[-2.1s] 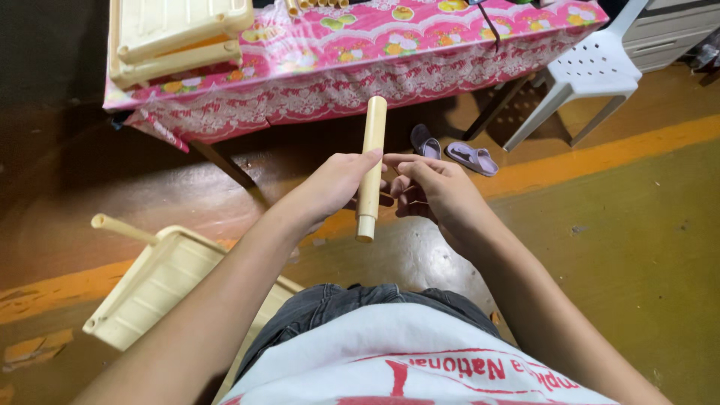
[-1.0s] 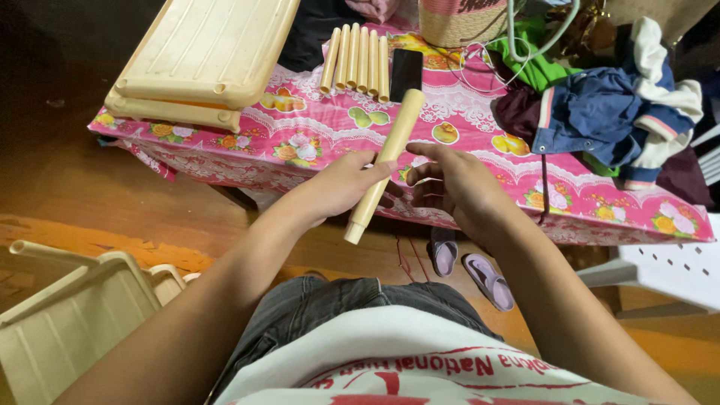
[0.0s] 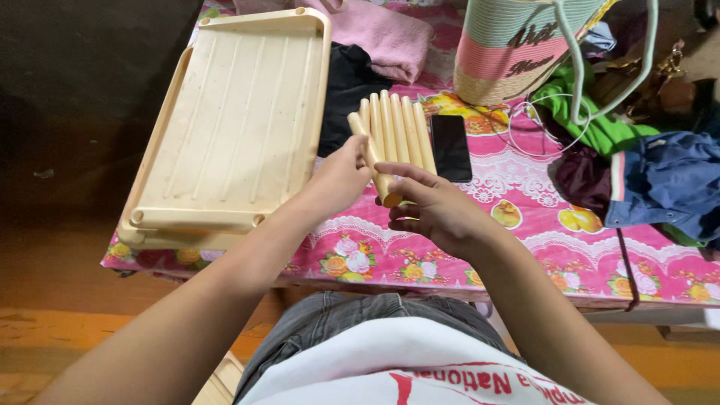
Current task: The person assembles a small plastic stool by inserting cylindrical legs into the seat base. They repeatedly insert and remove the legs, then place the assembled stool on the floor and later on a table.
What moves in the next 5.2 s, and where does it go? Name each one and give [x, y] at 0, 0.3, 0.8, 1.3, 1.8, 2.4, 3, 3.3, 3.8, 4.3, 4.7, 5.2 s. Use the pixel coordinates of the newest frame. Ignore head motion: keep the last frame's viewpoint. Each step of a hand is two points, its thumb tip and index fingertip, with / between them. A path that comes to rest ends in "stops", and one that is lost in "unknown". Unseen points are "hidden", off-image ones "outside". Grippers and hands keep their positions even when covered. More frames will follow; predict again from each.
cream plastic cylindrical leg: [372, 160] [384, 162] [354, 145] [347, 143] [352, 148] [369, 136] stops
left hand: [373, 167]/[375, 140] [378, 176]/[385, 181] [358, 165]/[351, 150] [348, 173]/[338, 141] [355, 164]/[341, 143] [360, 85]/[373, 82] [349, 74]/[372, 66] [330, 94]/[354, 88] [342, 135]/[366, 123] [412, 244]/[425, 216] [450, 355]/[444, 297] outside/[364, 397]
right hand: [393, 187]/[378, 171] [381, 190]/[381, 159] [384, 170]/[383, 164] [386, 174]/[382, 173] [390, 169]/[385, 169] [453, 76]/[432, 75] [453, 83]/[419, 86] [446, 109]/[415, 107] [484, 145]/[440, 143] [594, 222]/[531, 225] [622, 287]/[544, 283] outside/[479, 382]

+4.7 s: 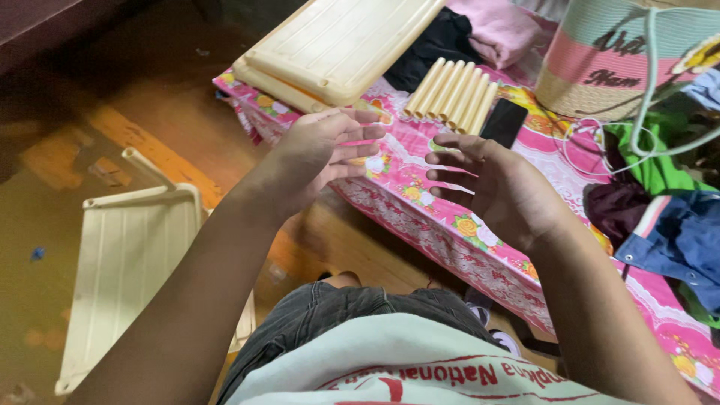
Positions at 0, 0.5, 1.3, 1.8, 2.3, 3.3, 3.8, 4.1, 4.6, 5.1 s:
left hand: [353, 127]/[374, 122] [278, 149]/[303, 141] [98, 260]/[138, 251] [84, 361]/[130, 340] outside outside outside outside outside outside
right hand: [469, 142]/[436, 142] [389, 164]/[364, 161] [184, 305]/[176, 289] outside/[171, 395] outside outside outside outside outside outside

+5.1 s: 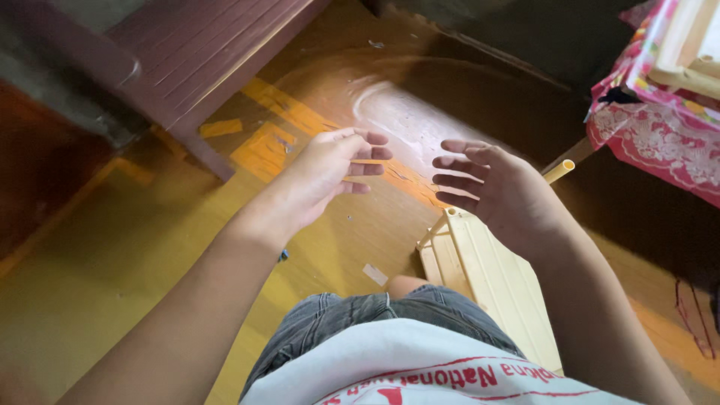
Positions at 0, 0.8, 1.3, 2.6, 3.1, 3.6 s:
cream plastic cylindrical leg: [556, 173] hidden hidden [484, 207] stops
left hand: [363, 144]/[384, 145] [477, 70]/[492, 78] [469, 82]/[483, 95] [475, 193]/[486, 201] [476, 191]/[487, 202] [477, 188]/[486, 200]
right hand: [478, 150]/[446, 148] [549, 75]/[523, 73] [514, 113]/[504, 108] [483, 198]/[495, 212] [478, 204]/[488, 222] [479, 203]/[490, 219]

